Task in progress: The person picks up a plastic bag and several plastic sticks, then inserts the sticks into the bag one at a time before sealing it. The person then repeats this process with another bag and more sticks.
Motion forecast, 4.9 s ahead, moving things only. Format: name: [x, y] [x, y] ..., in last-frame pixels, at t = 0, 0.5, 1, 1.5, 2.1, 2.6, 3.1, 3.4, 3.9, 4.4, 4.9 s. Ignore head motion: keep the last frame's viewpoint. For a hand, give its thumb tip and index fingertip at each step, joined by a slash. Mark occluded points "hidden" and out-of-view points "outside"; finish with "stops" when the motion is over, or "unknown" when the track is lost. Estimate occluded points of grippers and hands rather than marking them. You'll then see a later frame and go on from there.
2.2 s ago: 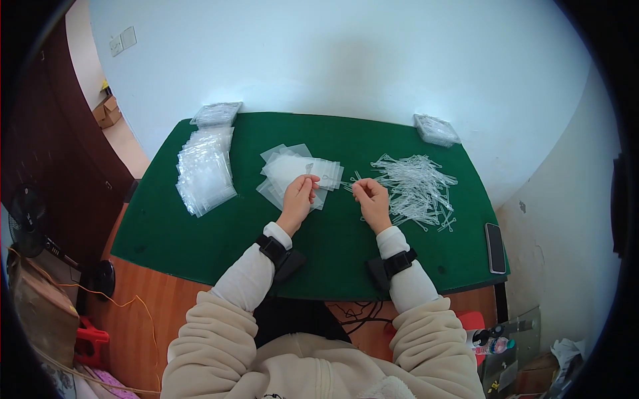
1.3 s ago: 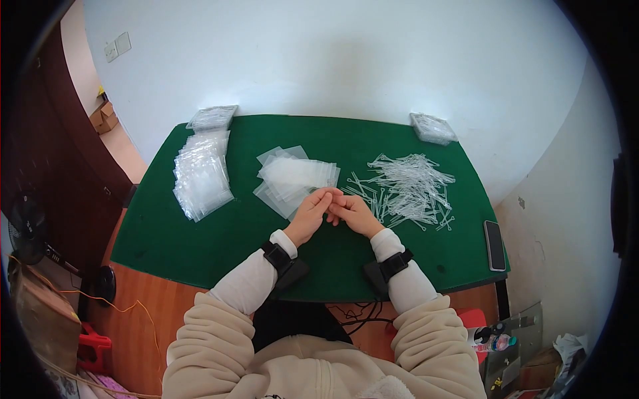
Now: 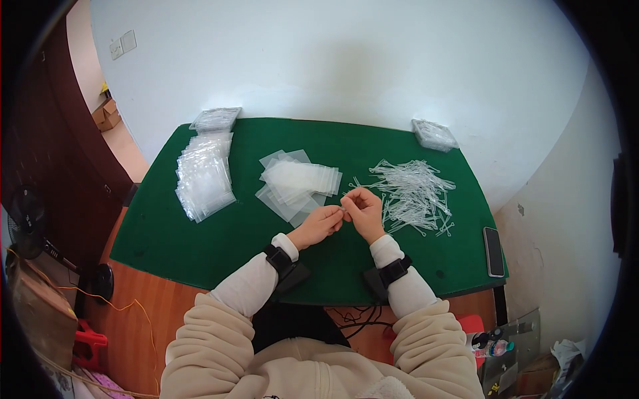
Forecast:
bunch of clear plastic sticks: [340, 208] [340, 207] [325, 194] [324, 194] [322, 192] [302, 179] [334, 203] [335, 203] [337, 207] stops
clear plastic stick: hidden hidden [355, 198] [359, 198] [347, 193] [327, 206] hidden hidden hidden hidden hidden
left hand: [343, 212]/[345, 222] [341, 212]/[345, 221] [328, 197]/[335, 204] [325, 196]/[333, 202] [322, 198]/[331, 199] [303, 184]/[312, 183] [331, 208]/[339, 212] [335, 208]/[344, 214] [336, 215]/[340, 214] stops
right hand: [347, 198]/[347, 198] [342, 200]/[342, 197] [359, 200]/[364, 197] [365, 201]/[367, 200] [346, 202]/[346, 181] [337, 210]/[335, 206] [339, 208]/[342, 198] [342, 203]/[346, 191] [343, 202]/[341, 196] [339, 206]/[339, 199] [337, 208]/[338, 200]

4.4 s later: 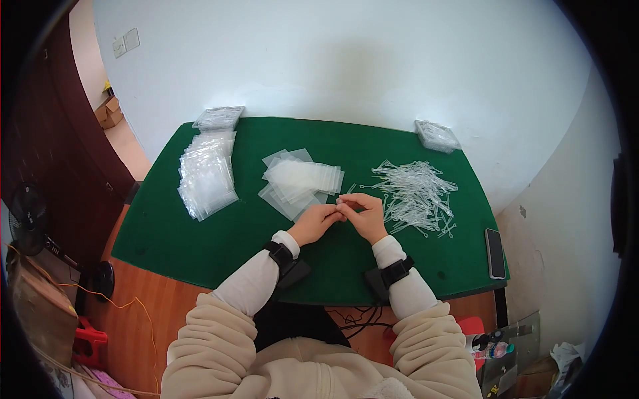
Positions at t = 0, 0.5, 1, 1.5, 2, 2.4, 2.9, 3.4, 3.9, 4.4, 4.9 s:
bunch of clear plastic sticks: [337, 207] [337, 208] [338, 208] [338, 206] [338, 207] [342, 205] [338, 203] [333, 196] [336, 205] [326, 200] [327, 200]
clear plastic stick: hidden hidden hidden hidden hidden hidden hidden [359, 204] [362, 208] [355, 195] [350, 187]
left hand: [340, 216]/[342, 215] [340, 217]/[341, 215] [339, 217]/[340, 215] [339, 217]/[337, 213] [339, 216]/[340, 215] [340, 211]/[347, 213] [339, 208]/[345, 208] [333, 202]/[339, 201] [335, 207]/[342, 207] [329, 199]/[334, 201] [328, 198]/[334, 201]
right hand: [342, 206]/[341, 199] [340, 208]/[341, 200] [341, 207]/[342, 200] [342, 206]/[341, 198] [341, 206]/[341, 196] [348, 198]/[350, 190] [349, 195]/[351, 187] [361, 204]/[360, 197] [368, 205]/[368, 207] [357, 193]/[354, 187] [357, 193]/[360, 190]

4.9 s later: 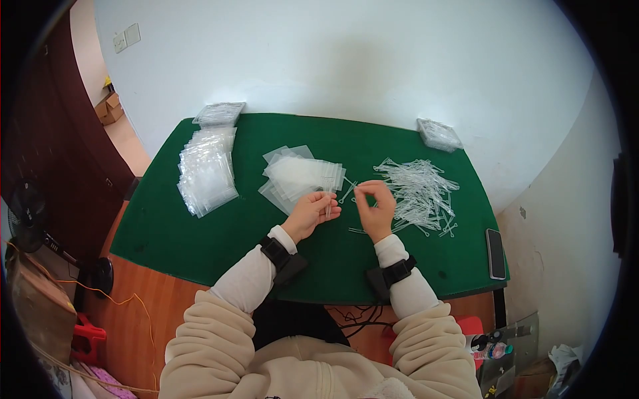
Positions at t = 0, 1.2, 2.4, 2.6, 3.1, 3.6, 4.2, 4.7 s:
bunch of clear plastic sticks: [329, 198] [329, 199] [339, 203] [338, 203] [317, 189] [314, 181] [320, 185] [329, 196]
clear plastic stick: [359, 231] [359, 231] [359, 231] [359, 231] [359, 231] [365, 192] [349, 188] hidden
left hand: [330, 196]/[336, 198] [321, 189]/[330, 190] [338, 214]/[341, 210] [338, 214]/[341, 211] [320, 186]/[327, 188] [315, 182]/[322, 183] [321, 187]/[330, 189] [326, 192]/[334, 194]
right hand: [359, 190]/[362, 188] [337, 208]/[336, 204] [344, 201]/[342, 191] [343, 203]/[340, 192] [357, 223]/[360, 211] [364, 198]/[365, 191] [359, 191]/[360, 184] [333, 211]/[334, 208]

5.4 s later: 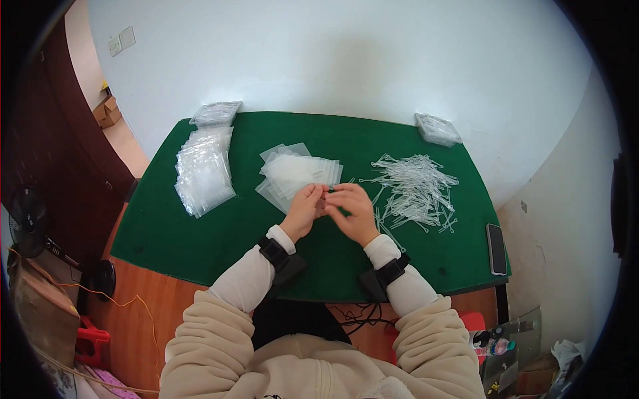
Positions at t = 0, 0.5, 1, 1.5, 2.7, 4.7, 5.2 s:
bunch of clear plastic sticks: [323, 191] [336, 196] [337, 194] [330, 190] [331, 196] [340, 204] [340, 203]
clear plastic stick: hidden hidden hidden [358, 204] [342, 197] hidden hidden
left hand: [319, 186]/[328, 189] [336, 198]/[344, 206] [334, 195]/[342, 203] [331, 193]/[339, 198] [333, 196]/[339, 205] [342, 214]/[345, 220] [342, 213]/[345, 220]
right hand: [331, 206]/[330, 200] [348, 192]/[347, 187] [352, 192]/[351, 186] [361, 204]/[362, 200] [347, 193]/[346, 192] [370, 192]/[371, 182] [383, 194]/[381, 193]

